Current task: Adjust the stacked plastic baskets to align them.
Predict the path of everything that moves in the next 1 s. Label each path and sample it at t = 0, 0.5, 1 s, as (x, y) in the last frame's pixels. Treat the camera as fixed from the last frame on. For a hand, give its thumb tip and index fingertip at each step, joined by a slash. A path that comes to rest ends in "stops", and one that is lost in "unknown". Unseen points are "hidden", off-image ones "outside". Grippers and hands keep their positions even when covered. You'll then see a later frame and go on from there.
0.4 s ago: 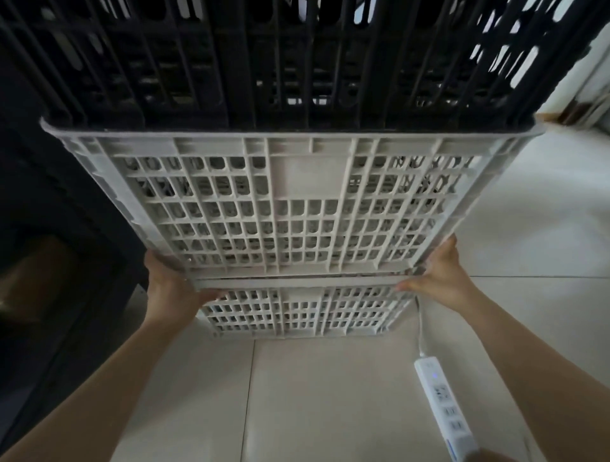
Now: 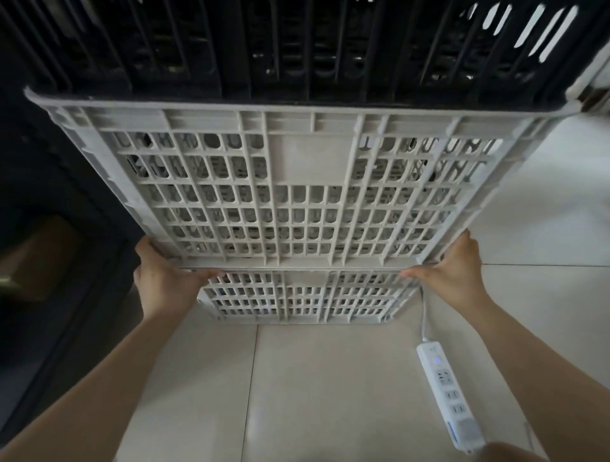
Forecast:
stack of black and white plastic baskets: (305, 167) (308, 161) (316, 114)
left hand: (223, 270)/(167, 244) (227, 258)/(175, 238) (253, 202)/(206, 184)
right hand: (397, 275)/(440, 234) (397, 267)/(434, 225) (393, 207)/(435, 171)

